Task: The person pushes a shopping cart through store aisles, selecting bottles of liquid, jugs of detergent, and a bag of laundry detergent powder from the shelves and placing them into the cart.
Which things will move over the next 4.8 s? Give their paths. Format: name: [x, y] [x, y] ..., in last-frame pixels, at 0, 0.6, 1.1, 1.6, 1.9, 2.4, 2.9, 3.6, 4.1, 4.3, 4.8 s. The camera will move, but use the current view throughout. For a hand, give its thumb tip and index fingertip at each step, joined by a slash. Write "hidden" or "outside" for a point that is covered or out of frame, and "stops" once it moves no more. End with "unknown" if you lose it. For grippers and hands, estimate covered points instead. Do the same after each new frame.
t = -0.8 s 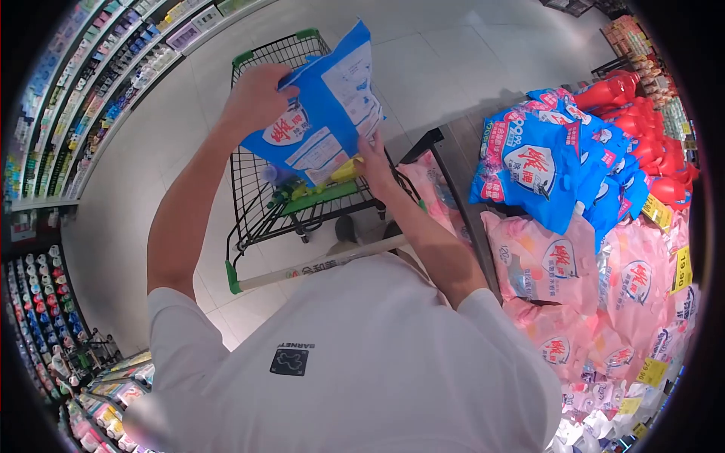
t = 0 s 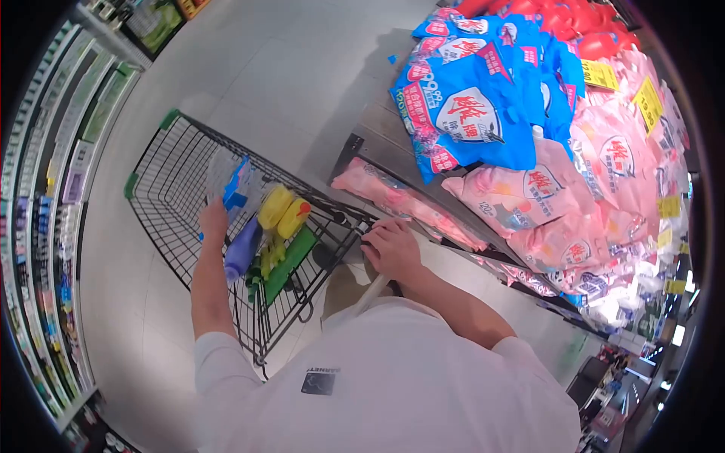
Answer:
blue detergent powder bag: [232, 185] [225, 157] stops
blue detergent powder bag: [464, 116] [464, 116] [464, 116] [467, 116] [467, 117] [470, 105] [434, 106] [398, 106] stops
wire shopping cart with green trim: [238, 226] [227, 220] [219, 222] [214, 196] [211, 186] [198, 182] stops
left hand: [221, 207]/[220, 205] [269, 256]/[257, 242] [359, 268]/[348, 237] [337, 245]/[324, 228] [331, 237]/[313, 221] [325, 202]/[311, 179] [381, 163]/[369, 131] [376, 165]/[356, 146] [376, 164]/[357, 145] stops
right hand: [369, 247]/[370, 240] [356, 240]/[358, 234] [393, 183]/[409, 167] [454, 144]/[464, 142] [465, 142]/[459, 146] [481, 140]/[472, 146] [488, 117]/[472, 117] [446, 137]/[439, 131] [455, 131]/[441, 126] stops

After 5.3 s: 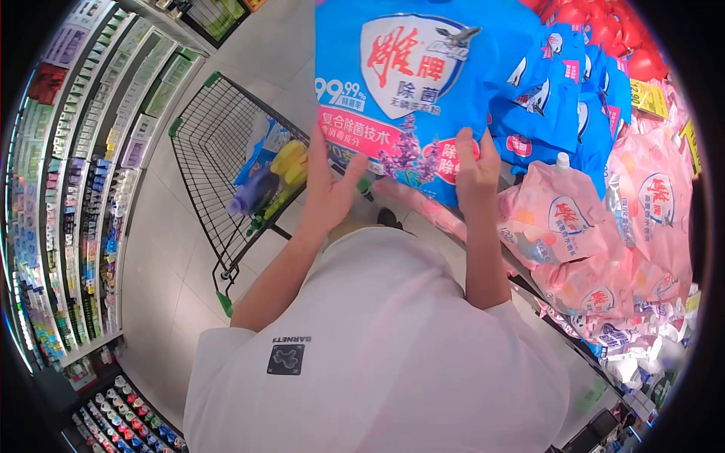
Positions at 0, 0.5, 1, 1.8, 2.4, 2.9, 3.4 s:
blue detergent powder bag: [408, 91] [251, 134] [276, 138] [309, 110] [331, 99] [290, 118] [184, 119]
left hand: [369, 153]/[331, 117] [288, 127]/[342, 109] [271, 172]/[305, 153] [230, 151]/[240, 131] [244, 139]/[256, 121] [202, 140]/[204, 121] [133, 119]/[135, 116]
right hand: [461, 128]/[458, 113] [317, 219]/[295, 186] [399, 139]/[361, 131] [414, 157]/[397, 130] [430, 161]/[416, 133] [390, 150]/[378, 125] [308, 160]/[306, 140]

